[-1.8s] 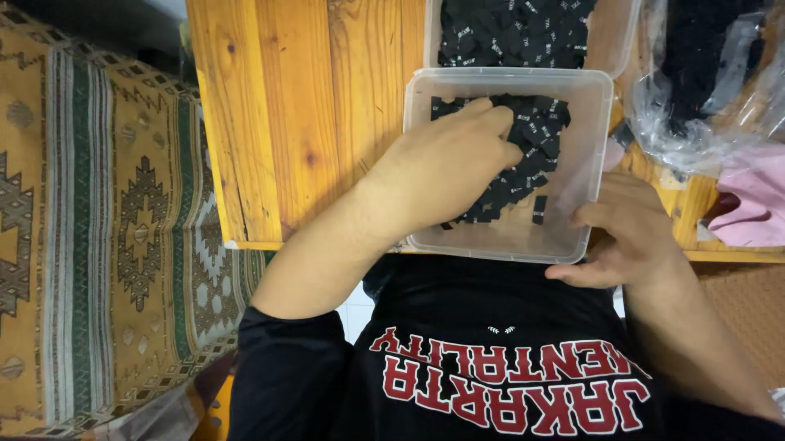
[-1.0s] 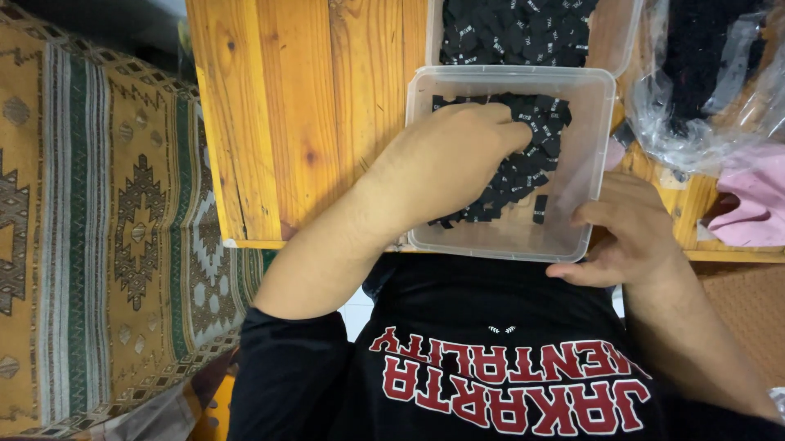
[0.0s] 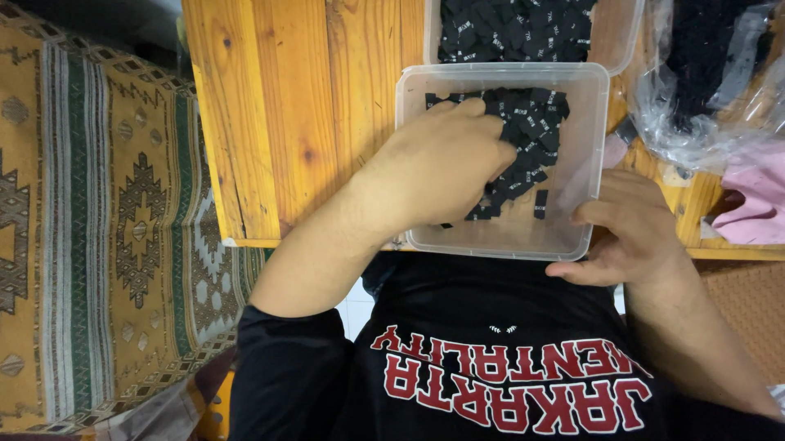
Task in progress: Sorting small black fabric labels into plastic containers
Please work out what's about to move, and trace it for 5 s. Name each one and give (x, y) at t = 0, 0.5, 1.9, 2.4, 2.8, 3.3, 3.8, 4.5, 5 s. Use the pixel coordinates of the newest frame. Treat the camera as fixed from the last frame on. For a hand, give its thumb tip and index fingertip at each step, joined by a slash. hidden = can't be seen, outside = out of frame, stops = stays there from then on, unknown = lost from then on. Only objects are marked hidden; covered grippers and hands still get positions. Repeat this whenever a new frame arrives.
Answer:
left hand: (469, 176)/(481, 179) (482, 175)/(493, 177) (463, 145)/(481, 161) (444, 147)/(455, 162) (464, 136)/(495, 129) (461, 140)/(465, 158) (458, 137)/(456, 161) (458, 142)/(479, 159) (460, 144)/(465, 164)

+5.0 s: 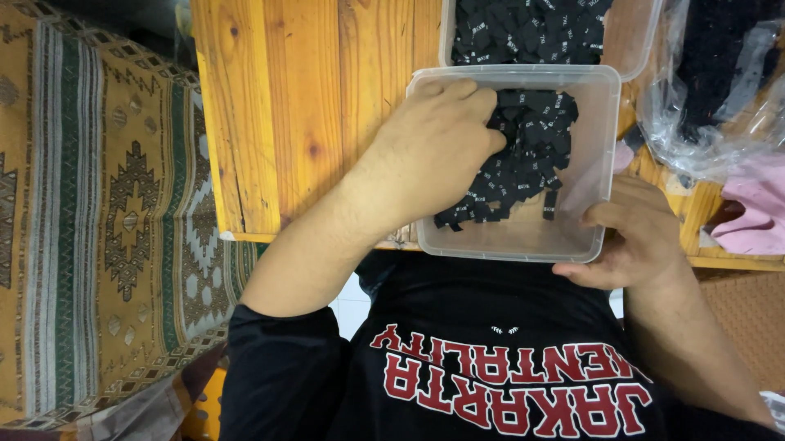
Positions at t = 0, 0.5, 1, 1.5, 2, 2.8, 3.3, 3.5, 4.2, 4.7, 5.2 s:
left hand: (469, 143)/(473, 164) (467, 144)/(498, 161) (461, 145)/(476, 162) (463, 149)/(492, 168) (465, 154)/(493, 182) (476, 163)/(487, 191) (467, 160)/(465, 185) (468, 160)/(473, 182) (460, 155)/(455, 175) (444, 165)/(448, 180) (433, 152)/(453, 184)

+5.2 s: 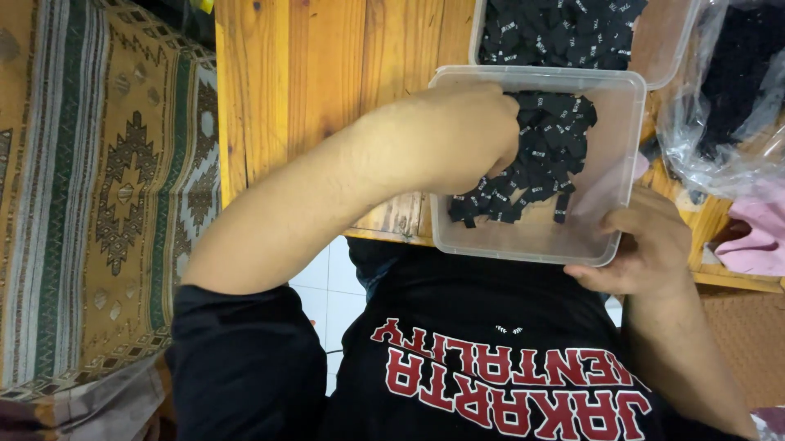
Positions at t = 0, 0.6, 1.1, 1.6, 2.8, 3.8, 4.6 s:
left hand: (454, 147)/(470, 181) (464, 142)/(459, 164) (455, 145)/(471, 177) (466, 171)/(488, 188) (467, 205)/(463, 167) (473, 148)/(473, 177) (465, 146)/(469, 174)

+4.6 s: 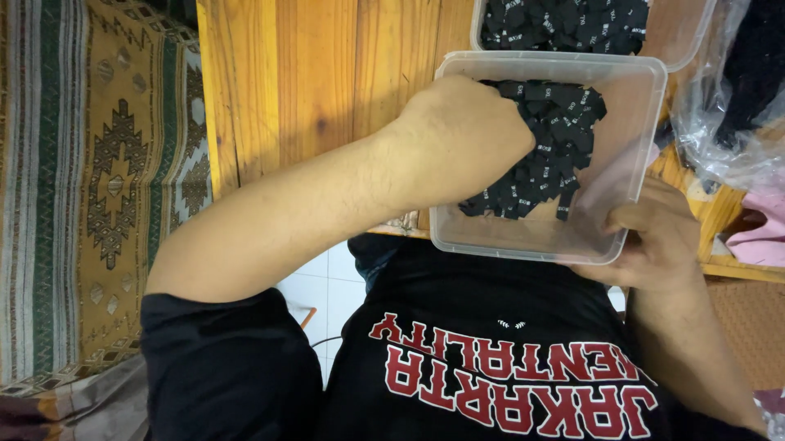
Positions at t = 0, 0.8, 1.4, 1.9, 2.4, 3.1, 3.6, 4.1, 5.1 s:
clear plastic container of black labels: (543, 157) (544, 156) (542, 157) (549, 155) (551, 158) (556, 160) stops
left hand: (465, 135)/(470, 165) (464, 155)/(464, 179) (475, 154)/(475, 175) (446, 20)/(475, 27) outside (463, 78)/(467, 90) (456, 77)/(465, 89) (456, 78)/(469, 85) (458, 78)/(472, 85)
right hand: (558, 261)/(612, 230) (562, 258)/(612, 230) (561, 258)/(611, 230) (611, 282)/(628, 213) (518, 197)/(530, 195) (533, 192)/(524, 157) (540, 175)/(522, 149) (528, 181)/(506, 180) (540, 211)/(538, 175)

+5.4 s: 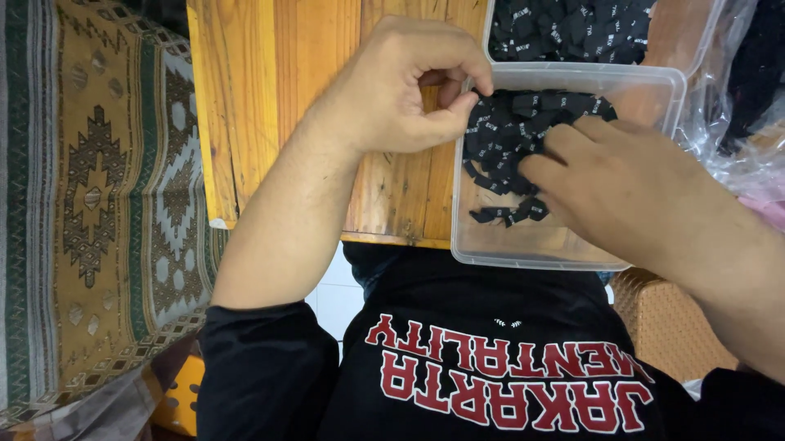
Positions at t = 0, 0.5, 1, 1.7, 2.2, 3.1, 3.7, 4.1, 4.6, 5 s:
right hand: (554, 185)/(560, 185) (565, 189)/(548, 181) (550, 206)/(534, 206) (568, 161)/(564, 153) (545, 177)/(512, 191) (557, 138)/(558, 141) unknown

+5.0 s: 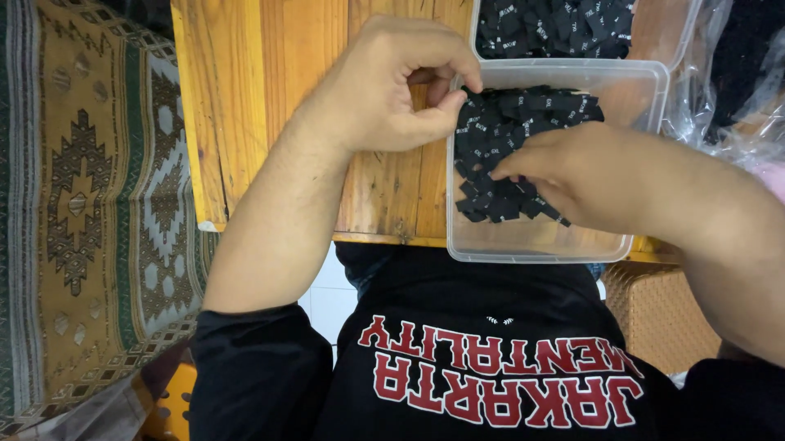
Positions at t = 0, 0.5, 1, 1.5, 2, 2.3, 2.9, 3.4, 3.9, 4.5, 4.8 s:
right hand: (536, 178)/(497, 175) (554, 174)/(493, 168) (569, 163)/(531, 154) (546, 159)/(549, 173) (543, 162)/(538, 164) (546, 166)/(542, 162) (578, 48)/(612, 23) (581, 72)/(580, 53) (533, 213)/(534, 178) (545, 176)/(503, 151) (557, 159)/(514, 121)

